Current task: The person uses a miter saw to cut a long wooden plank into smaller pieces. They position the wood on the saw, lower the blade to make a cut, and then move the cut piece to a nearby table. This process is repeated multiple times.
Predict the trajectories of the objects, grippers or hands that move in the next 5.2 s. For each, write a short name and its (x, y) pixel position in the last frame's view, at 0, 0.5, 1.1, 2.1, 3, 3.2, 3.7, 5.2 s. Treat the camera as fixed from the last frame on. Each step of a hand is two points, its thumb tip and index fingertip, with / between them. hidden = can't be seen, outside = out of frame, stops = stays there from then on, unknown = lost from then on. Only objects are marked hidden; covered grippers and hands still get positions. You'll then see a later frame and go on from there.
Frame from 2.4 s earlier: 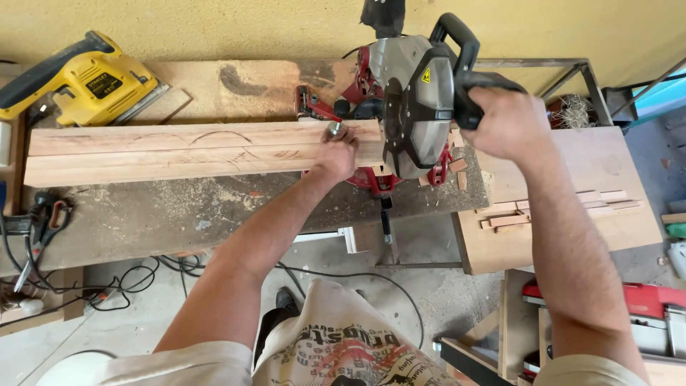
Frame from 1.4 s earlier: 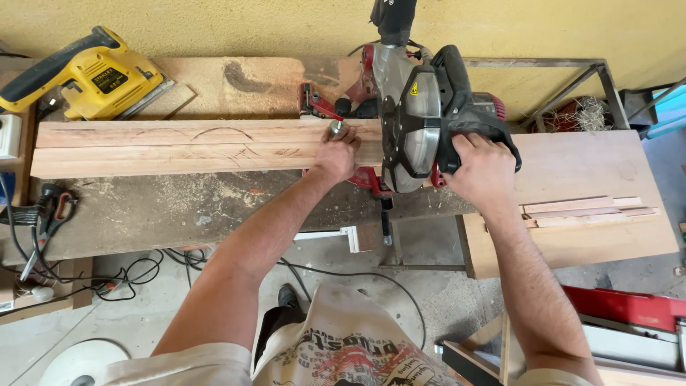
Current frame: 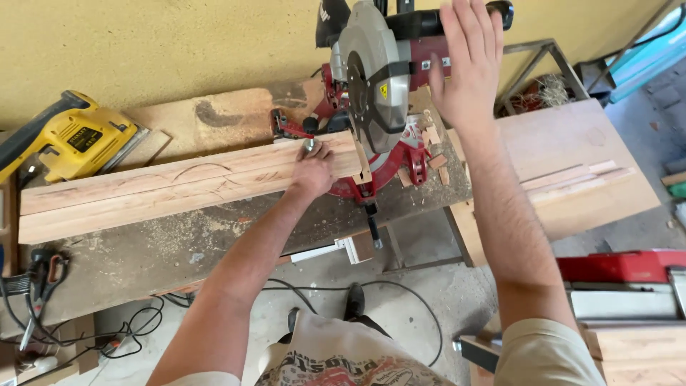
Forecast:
miter saw head with black handle: (391, 66) (394, 51) stops
plain wooden plank: (191, 200) (208, 191) (207, 193) (60, 221) (193, 220) (193, 206) (201, 194) (206, 195)
left hand: (336, 180)/(331, 156) (336, 180)/(334, 153) (335, 183)/(331, 155) (27, 195)/(5, 197) (240, 233)/(239, 196) (240, 207)/(235, 187) (236, 190)/(236, 178) (45, 219)/(21, 217)
right hand: (436, 51)/(445, 8) (370, 154)/(363, 143) (340, 164)/(349, 155) (302, 269)/(303, 266) (356, 196)/(358, 168) (362, 179)/(363, 166) (347, 181)/(357, 165) (338, 177)/(345, 146)

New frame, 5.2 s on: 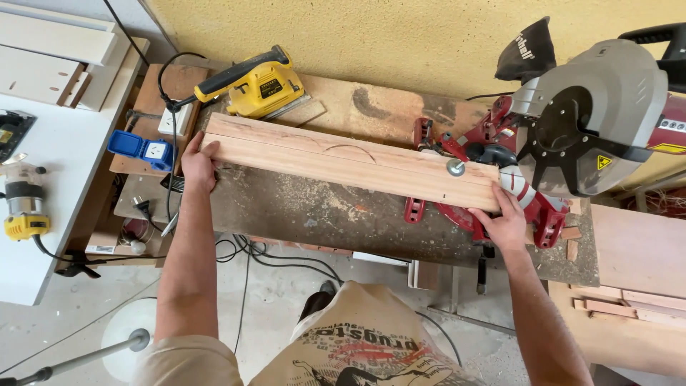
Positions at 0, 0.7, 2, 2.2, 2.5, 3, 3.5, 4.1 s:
left hand: (216, 140)/(199, 131) (215, 139)/(204, 133) (214, 141)/(204, 138) (214, 141)/(204, 135) (213, 141)/(203, 136) (213, 141)/(203, 135) (214, 143)/(202, 136) (195, 142)/(202, 133)

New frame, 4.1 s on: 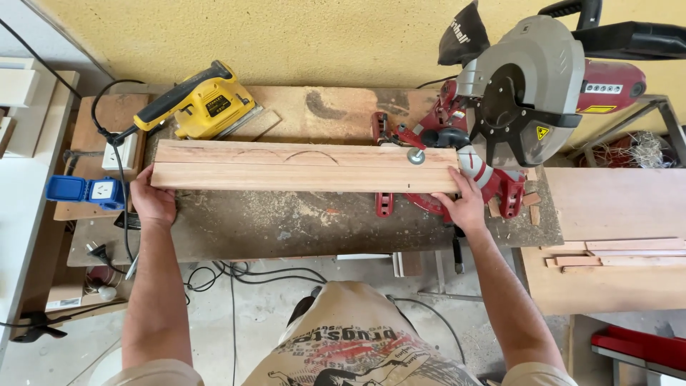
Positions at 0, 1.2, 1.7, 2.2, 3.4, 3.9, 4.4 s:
miter saw head with black handle: (547, 90) (547, 90) (547, 90) (547, 90) (547, 90) (547, 90) (546, 106)
left hand: (146, 172)/(152, 162) (163, 170)/(153, 162) (162, 170)/(150, 165) (161, 171)/(151, 165) (420, 168)/(403, 147) (431, 168)/(402, 153) (445, 164)/(411, 154)
right hand: (433, 195)/(451, 168) (434, 196)/(452, 168) (433, 196)/(451, 168) (434, 196)/(451, 168) (429, 196)/(449, 170) (471, 189)/(484, 172) (595, 77)/(624, 71)

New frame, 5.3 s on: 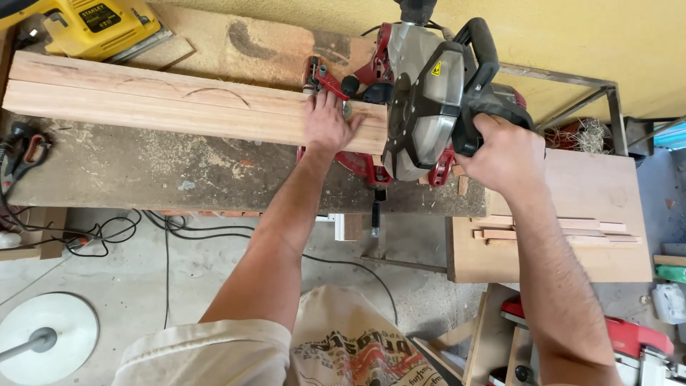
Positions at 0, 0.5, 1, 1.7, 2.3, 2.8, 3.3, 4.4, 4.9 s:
miter saw head with black handle: (445, 107) (441, 108) (432, 120) (473, 49) (466, 33) stops
plain wooden plank: (195, 118) (194, 116) (194, 115) (197, 118) (195, 115) (208, 120) (271, 176) outside outside
left hand: (360, 120)/(338, 100) (361, 116)/(338, 99) (359, 116)/(337, 97) (368, 113)/(334, 97) (347, 116)/(330, 96) (201, 115)/(206, 118) (308, 284)/(317, 236) outside outside
right hand: (461, 151)/(480, 138) (449, 155)/(465, 145) (430, 176)/(448, 159) (525, 48)/(568, 6) (361, 136)/(373, 129) (365, 142)/(379, 136) (342, 384)/(391, 332) outside outside

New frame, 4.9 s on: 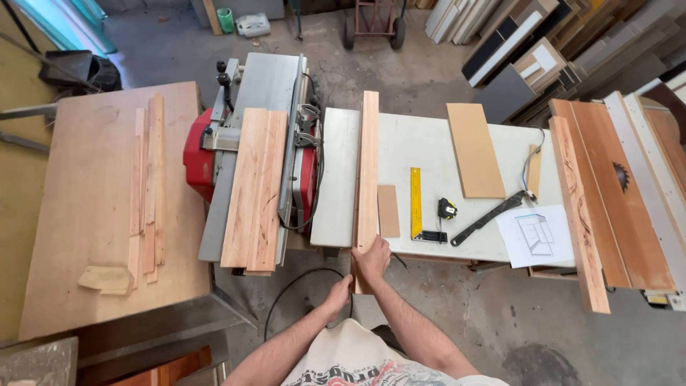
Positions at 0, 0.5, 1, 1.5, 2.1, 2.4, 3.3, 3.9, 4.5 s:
plain wooden plank: (368, 174) (372, 187) stops
left hand: (355, 271)/(353, 279) (308, 367)/(309, 361) outside outside outside outside outside outside outside
right hand: (353, 250)/(375, 236) (366, 256)/(368, 246) outside outside outside outside outside outside outside

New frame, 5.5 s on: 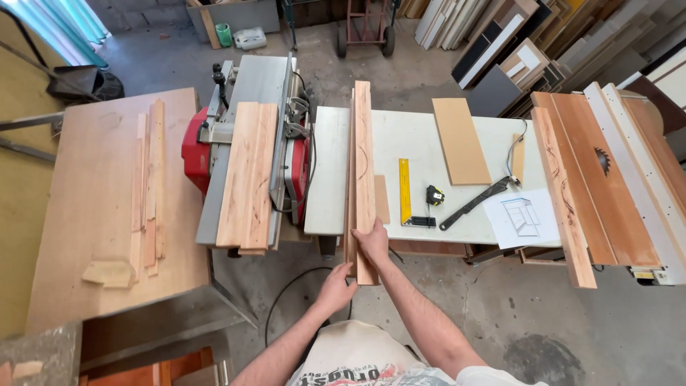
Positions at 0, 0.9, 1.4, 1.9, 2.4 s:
left hand: (355, 282)/(351, 264) (371, 276)/(344, 243) (375, 259)/(348, 231) (515, 295)/(497, 256) (563, 231)/(544, 235)
right hand: (349, 230)/(371, 217) (350, 223)/(365, 215) (352, 226)/(372, 212) (507, 247)/(463, 254) (528, 266)/(530, 242)

